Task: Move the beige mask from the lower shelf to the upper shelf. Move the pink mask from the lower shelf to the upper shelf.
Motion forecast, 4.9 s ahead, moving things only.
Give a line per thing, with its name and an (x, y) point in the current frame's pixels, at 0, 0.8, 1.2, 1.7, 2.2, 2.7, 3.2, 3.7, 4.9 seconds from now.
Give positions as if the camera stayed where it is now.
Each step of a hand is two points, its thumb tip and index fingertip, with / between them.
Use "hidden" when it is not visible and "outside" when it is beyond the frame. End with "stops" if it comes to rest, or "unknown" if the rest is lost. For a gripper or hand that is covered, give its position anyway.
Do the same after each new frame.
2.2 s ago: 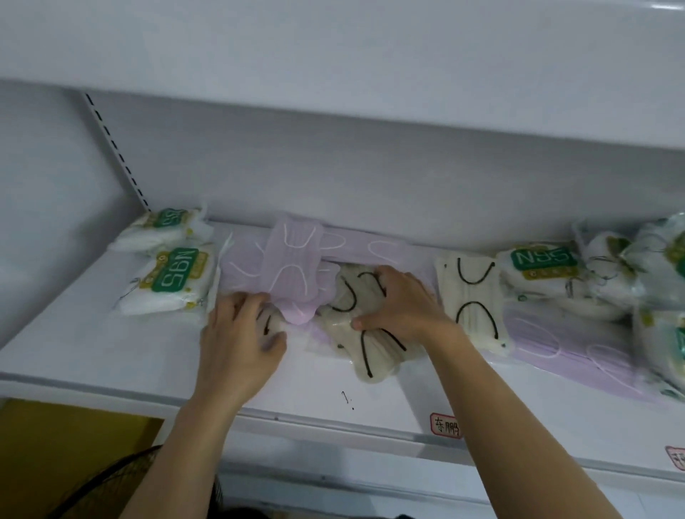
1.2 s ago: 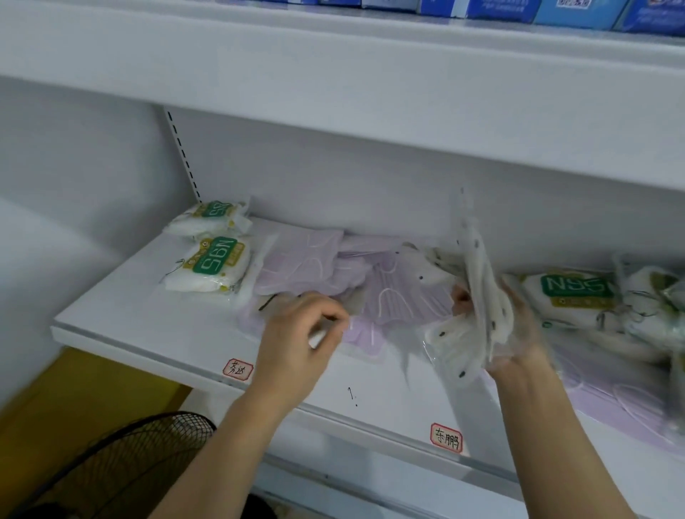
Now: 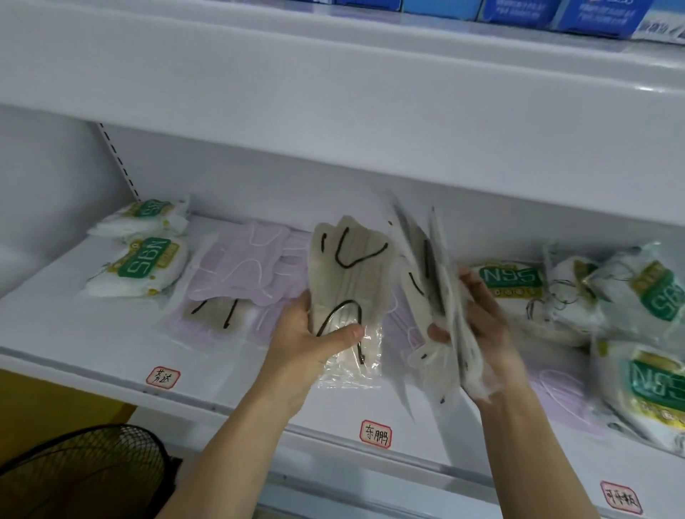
bunch of beige masks: (351, 294) (302, 300) (266, 282) (122, 278) (159, 298) (268, 300) (538, 399) outside outside
left hand: (356, 336)/(346, 298) (270, 324)/(274, 308) (212, 300)/(227, 293) (68, 299)/(62, 286) (102, 325)/(109, 306) (231, 313)/(253, 311) (549, 442)/(579, 454) outside outside
right hand: (445, 293)/(447, 272) (345, 281)/(352, 262) (274, 285)/(283, 265) (212, 320)/(199, 314) (254, 269)/(244, 276) (251, 327)/(251, 300) (606, 477)/(614, 488) outside outside

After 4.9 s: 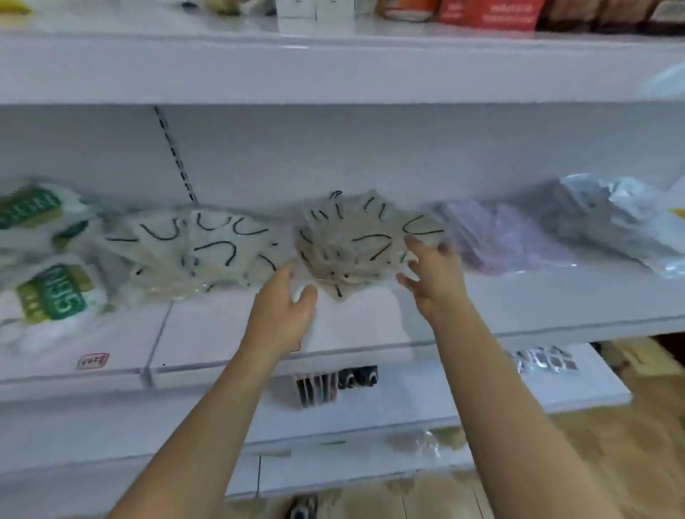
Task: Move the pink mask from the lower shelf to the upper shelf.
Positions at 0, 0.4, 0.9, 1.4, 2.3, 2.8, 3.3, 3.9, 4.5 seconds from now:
cream mask with black loops: hidden hidden hidden hidden outside outside outside (95, 223) outside
left hand: (312, 285)/(306, 265) (241, 335)/(212, 301) outside outside outside outside outside outside outside
right hand: (403, 239)/(416, 233) (304, 335)/(316, 284) outside/(17, 339) outside outside outside outside (103, 217)/(145, 208) outside

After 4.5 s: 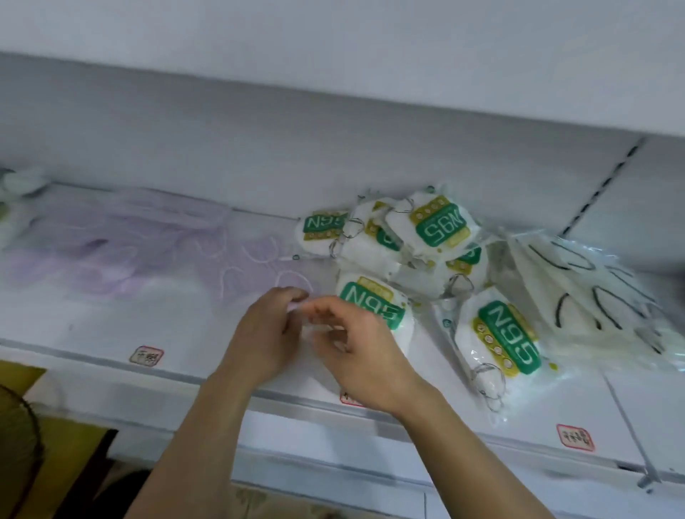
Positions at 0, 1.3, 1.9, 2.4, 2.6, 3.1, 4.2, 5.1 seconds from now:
bunch of pink masks: (139, 246) (78, 232) (79, 232) (93, 235) (102, 234) (114, 234) outside outside
left hand: (294, 315)/(307, 301) (89, 211)/(99, 212) (89, 196)/(120, 211) (129, 204)/(135, 226) (130, 205)/(146, 212) (142, 228)/(132, 225) outside outside
right hand: (316, 336)/(300, 316) (166, 241)/(178, 233) (158, 244)/(179, 230) (144, 240)/(170, 231) (150, 240)/(170, 233) (159, 242)/(165, 223) outside outside

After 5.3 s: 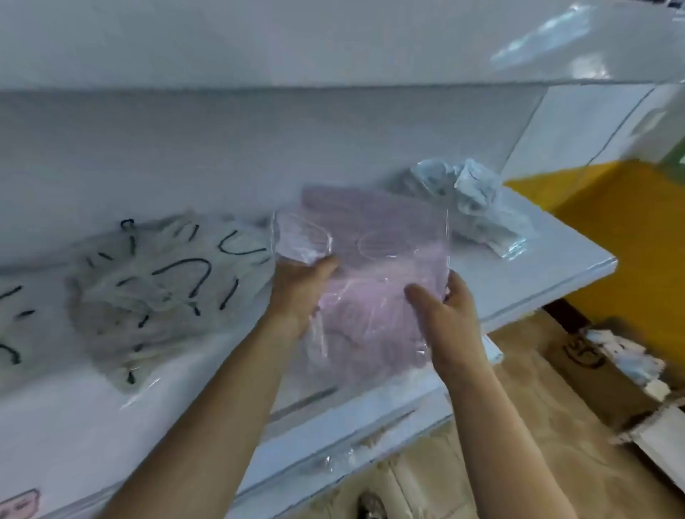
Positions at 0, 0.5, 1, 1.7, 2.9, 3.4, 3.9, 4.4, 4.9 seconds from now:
bunch of pink masks: (366, 284) (369, 230) (369, 230) (375, 224) (384, 230) stops
white masks with blue pattern: hidden hidden hidden (326, 225) (248, 273) (275, 295) (322, 260) (328, 259) (284, 269)
left hand: (336, 262)/(332, 264) (327, 248)/(332, 251) (323, 350)/(311, 326) (322, 234)/(313, 232) (269, 304)/(257, 293) (299, 321)/(293, 310) (349, 279)/(342, 266) (354, 271)/(351, 262) (308, 292)/(297, 277)
right hand: (407, 293)/(415, 274) (374, 299)/(368, 260) (386, 279)/(380, 250) (391, 214)/(402, 224) (390, 245)/(373, 227) (366, 303)/(350, 249) (362, 304)/(348, 251) (368, 303)/(347, 251) (363, 310)/(349, 241)

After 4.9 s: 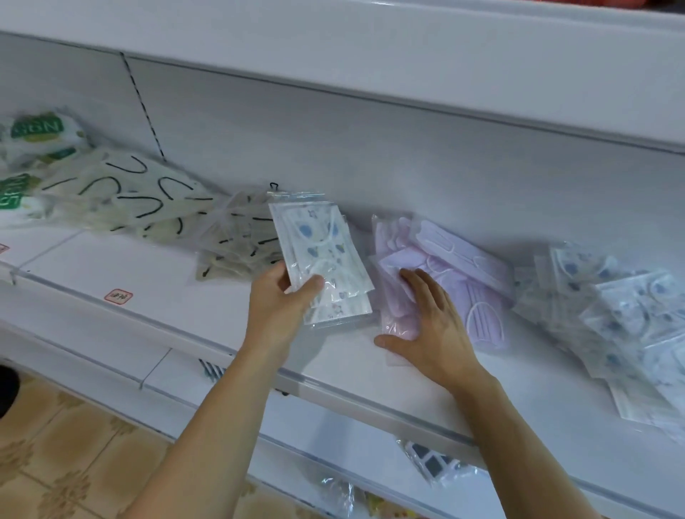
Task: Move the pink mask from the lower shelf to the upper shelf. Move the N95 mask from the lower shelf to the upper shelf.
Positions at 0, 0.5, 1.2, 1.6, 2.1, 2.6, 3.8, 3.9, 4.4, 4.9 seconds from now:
white masks with blue pattern: (321, 257) (453, 275) (625, 292) (625, 292) hidden hidden hidden hidden hidden hidden
left hand: (321, 283)/(320, 266) (455, 294)/(447, 266) (485, 280)/(502, 277) (366, 279)/(376, 270) (182, 278)/(187, 267) outside outside outside outside outside
right hand: (375, 340)/(402, 270) (462, 292)/(465, 276) (649, 274)/outside (518, 322)/(540, 290) (286, 297)/(302, 255) outside outside outside outside outside

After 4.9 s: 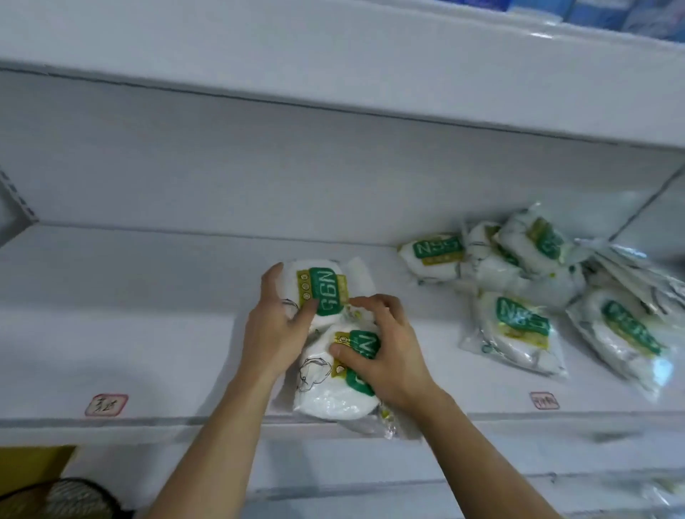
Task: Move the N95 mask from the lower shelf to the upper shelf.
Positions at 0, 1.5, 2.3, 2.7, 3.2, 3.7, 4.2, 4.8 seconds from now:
N95 mask pack: (342, 375) (434, 313) (281, 289) (233, 298) stops
N95 mask pack: (321, 291) (504, 272) (345, 251) (307, 249) stops
N95 mask pack: (433, 257) (433, 257) (433, 257) (433, 257) (534, 266) (499, 291) (504, 300) (503, 309)
N95 mask pack: (537, 241) (554, 244) (407, 231) (376, 232) stops
N95 mask pack: (519, 330) (519, 330) (364, 324) (332, 322) stops
N95 mask pack: (626, 337) (626, 337) (429, 337) (393, 331) stops
left hand: (313, 298)/(283, 263) (461, 337)/(433, 282) (379, 331)/(337, 266) (326, 301)/(301, 268) (487, 296)/(490, 289) (510, 284)/(483, 261) (490, 283)/(487, 272) (478, 272)/(471, 269)
right hand: (332, 348)/(350, 300) (570, 261)/(582, 248) (388, 265)/(417, 240) (376, 269)/(387, 237) (520, 298)/(517, 275) (544, 287)/(540, 277) (561, 310)/(555, 270) (583, 326)/(541, 296)

